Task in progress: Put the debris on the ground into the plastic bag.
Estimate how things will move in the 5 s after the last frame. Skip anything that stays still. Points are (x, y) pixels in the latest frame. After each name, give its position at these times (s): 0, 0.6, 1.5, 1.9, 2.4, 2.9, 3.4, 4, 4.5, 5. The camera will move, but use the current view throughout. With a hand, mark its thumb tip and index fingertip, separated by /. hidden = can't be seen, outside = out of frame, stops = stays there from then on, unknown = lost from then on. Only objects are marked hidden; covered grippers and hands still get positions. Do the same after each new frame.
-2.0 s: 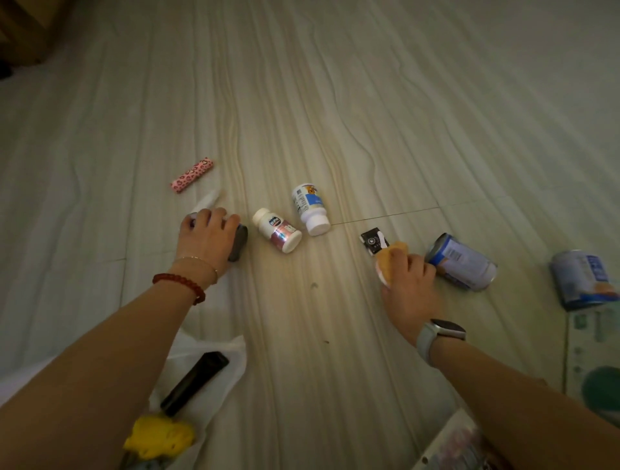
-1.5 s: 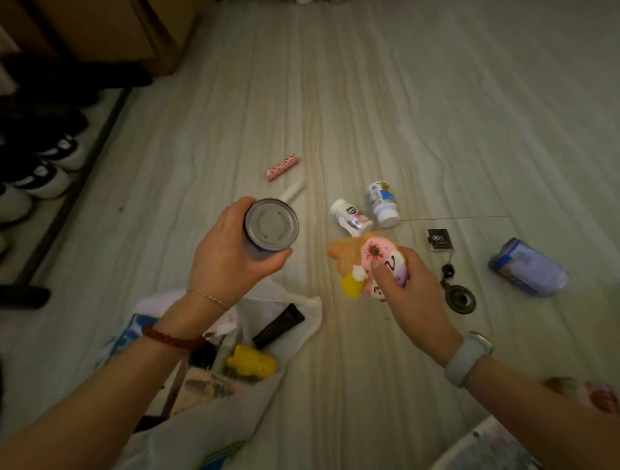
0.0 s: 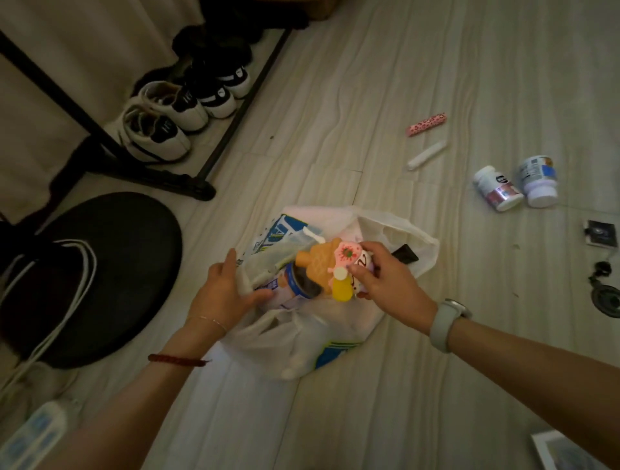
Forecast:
white plastic bag with blue logo: (315, 296) (301, 298) (301, 289) (314, 297) (320, 295) (329, 248) (401, 234) (400, 299) (409, 299) (415, 297)
lavender and blue can: (289, 284) (288, 288) (288, 299) (288, 299) (288, 299) hidden hidden hidden hidden hidden
ice-cream-shaped toy: (335, 266) (273, 258) (258, 294) (258, 294) (258, 294) (258, 294) (258, 294) hidden hidden hidden
left hand: (271, 289)/(235, 255) (212, 234)/(210, 257) (214, 249)/(216, 256) (254, 258)/(229, 240) (232, 242)/(242, 255) (219, 137)/(241, 151) (289, 125)/(300, 139) (393, 238)/(390, 218) (375, 251)/(362, 212) (568, 194)/(543, 176)
right hand: (346, 264)/(351, 245) (297, 246)/(296, 223) (300, 302)/(303, 308) (369, 262)/(366, 253) (422, 203)/(423, 202) (432, 49)/(417, 61) outside/(617, 60) (460, 241)/(434, 214) (462, 226)/(459, 223) outside

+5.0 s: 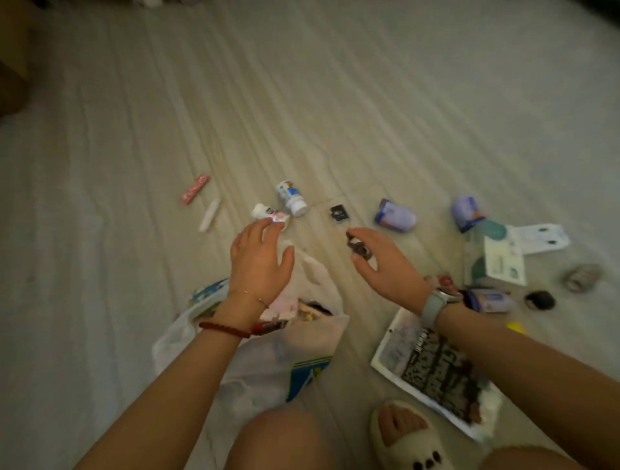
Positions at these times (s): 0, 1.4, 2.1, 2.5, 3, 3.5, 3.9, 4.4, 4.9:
white plastic bag with blue logo: (271, 344) (271, 344) (271, 344) (271, 344) (271, 344) (271, 344) (262, 352) (253, 402) (253, 402)
brown and red foil snack packet: (438, 370) (410, 354) (425, 333) (275, 267) (180, 300) (180, 301) (188, 303) (243, 313) (277, 331)
white bottle with blue and black label: hidden (462, 359) (476, 334) (363, 290) (251, 342) stops
left hand: (293, 245)/(280, 228) (382, 331)/(372, 315) (406, 312)/(401, 287) (245, 252)/(225, 235) (163, 303)/(135, 299) (163, 309)/(136, 305) (171, 310)/(144, 307) (213, 310)/(198, 306) (267, 326)/(257, 311)
right hand: (347, 254)/(348, 231) (446, 360)/(461, 349) (449, 333)/(474, 305) (349, 296)/(358, 260) (255, 339)/(253, 314) (281, 352)/(285, 315) (278, 347)/(279, 336) (303, 326)/(308, 295) (271, 289)/(277, 234)

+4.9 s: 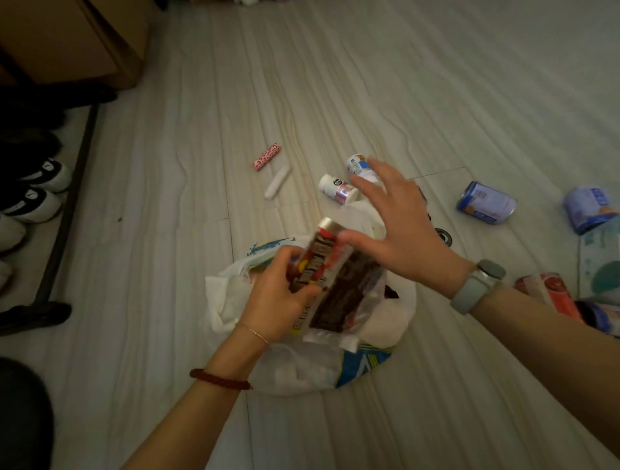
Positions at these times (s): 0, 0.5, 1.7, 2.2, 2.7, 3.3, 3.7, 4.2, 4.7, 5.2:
white plastic bag with blue logo: (305, 334) (305, 334) (304, 324) (296, 314) (302, 294) (302, 294) (302, 294) (302, 294) (302, 294) (282, 309)
brown and red foil snack packet: (334, 286) (392, 239) (280, 301) (295, 292) (292, 286) stops
black round pendant with square tag: (443, 237) (443, 237) (443, 237) (443, 237) (443, 237) (447, 252) (466, 237) (364, 188) (297, 256) (282, 287)
red can: (549, 294) (549, 294) (549, 294) (549, 294) (542, 289) (508, 299) (500, 320) (445, 267) (373, 291) (373, 290)
left hand: (322, 283)/(314, 260) (304, 297)/(291, 278) (274, 359)/(271, 342) (287, 291)/(283, 285) (455, 271)/(461, 248) (446, 263)/(436, 239) (454, 237)/(447, 229) (354, 197)/(355, 182) (292, 250)/(285, 226) (346, 345)/(333, 348)
right hand: (335, 231)/(347, 176) (420, 182)/(419, 179) (302, 272)/(301, 249) (347, 272)/(326, 260) (536, 283)/(556, 280) (498, 286)/(533, 270) (486, 305)/(514, 282) (438, 237)/(463, 205) (361, 275)/(386, 239) (363, 277)/(391, 237)

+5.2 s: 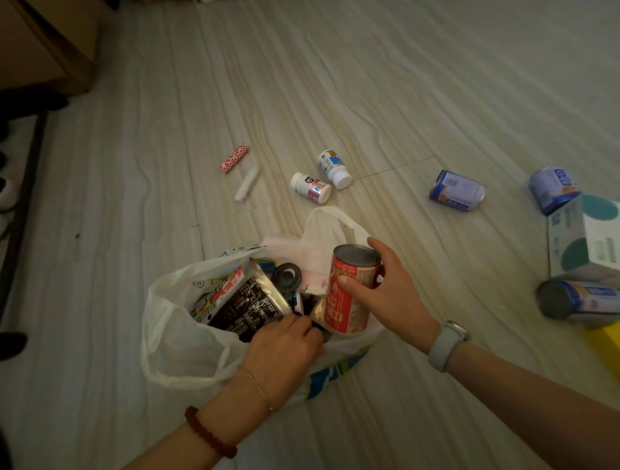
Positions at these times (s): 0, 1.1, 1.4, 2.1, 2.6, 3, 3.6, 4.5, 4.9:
white plastic bag with blue logo: (262, 315) (252, 290) (260, 298) (271, 299) (217, 294) stops
red can: (351, 289) hidden hidden hidden hidden hidden hidden (260, 354) (260, 354)
lavender and blue can: (579, 301) (579, 301) (579, 301) (579, 301) (579, 301) (576, 300) (528, 252) (198, 258) (243, 263)
long yellow box: (605, 343) (605, 343) (605, 343) (605, 343) (605, 343) (613, 347) (559, 318) (228, 322) (228, 322)
left hand: (326, 348)/(313, 354) (216, 273)/(223, 270) (238, 304)/(240, 302) (254, 321)/(254, 308) (434, 261)/(437, 236) (592, 297)/(572, 256) (571, 270)/(532, 223) (214, 281)/(164, 245) (210, 279)/(172, 233)
right hand: (338, 276)/(365, 233) (360, 238)/(352, 245) (342, 275)/(334, 273) (336, 302)/(321, 264) (537, 262)/(532, 244) (609, 372)/outside (560, 337)/(576, 311) (251, 241)/(262, 220) (235, 233)/(237, 222)

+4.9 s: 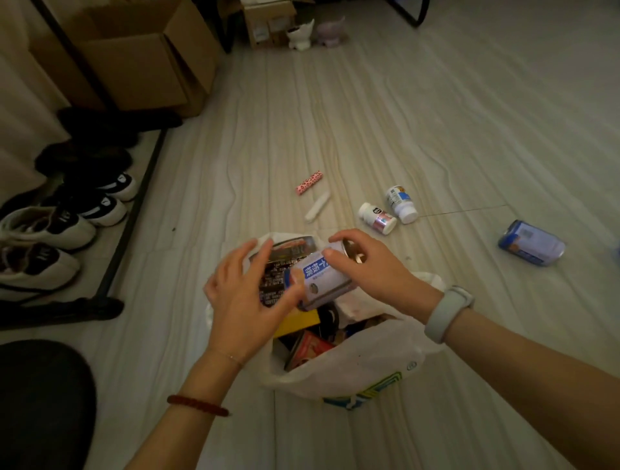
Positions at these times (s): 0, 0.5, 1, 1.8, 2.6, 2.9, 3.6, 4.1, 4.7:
lavender and blue can: (323, 274) (286, 287) (274, 303) (289, 299) stops
white bottle with pink label: (378, 218) (378, 218) (378, 218) (378, 218) (373, 215) (354, 213) (335, 328) (332, 347) (330, 376)
white bottle with blue and orange label: (401, 204) (401, 204) (401, 204) (401, 204) (399, 219) (407, 207) (373, 321) (380, 342) (386, 390)
left hand: (303, 282)/(271, 239) (231, 263)/(233, 267) (230, 254)/(240, 268) (363, 205)/(362, 180) (380, 223)/(366, 206) (366, 219)/(352, 198) (345, 324)/(338, 279) (342, 333)/(328, 312) (340, 383)/(336, 345)
right hand: (324, 247)/(325, 238) (297, 303)/(293, 275) (297, 314)/(291, 297) (419, 215)/(422, 208) (399, 226)/(408, 228) (412, 212)/(420, 207) (361, 318)/(355, 287) (360, 326)/(358, 303) (397, 429)/(364, 399)

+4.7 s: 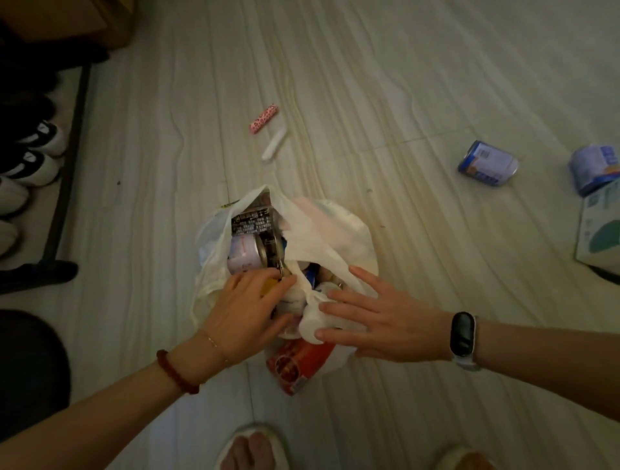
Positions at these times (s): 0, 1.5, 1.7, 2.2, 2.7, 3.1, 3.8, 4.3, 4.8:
white plastic bag with blue logo: (286, 281) (293, 264) (287, 244) (304, 254) (313, 235) (315, 251) (307, 252) (333, 226) (333, 226)
white bottle with pink label: (289, 308) (289, 239) (289, 239) (289, 239) (289, 239) (289, 239) (289, 239) hidden hidden
white bottle with blue and orange label: (322, 310) (281, 249) (281, 249) hidden hidden hidden hidden hidden hidden
white and teal box: (601, 229) (601, 229) (601, 229) (601, 229) (601, 229) (601, 229) (601, 229) (601, 229) outside
left hand: (295, 313)/(291, 280) (263, 305)/(269, 301) (219, 209)/(217, 217) (211, 217)/(210, 245) (207, 168)/(204, 195) (264, 239)/(228, 200) (291, 244)/(269, 195) (462, 155)/(461, 122) (487, 183)/(511, 161)
right hand: (350, 345)/(317, 324) (371, 179)/(376, 183) (402, 120)/(395, 133) (369, 202)/(382, 188) (406, 147)/(423, 177) (375, 208)/(384, 212) (346, 234)/(350, 187) (540, 167)/(553, 158) (598, 220)/outside

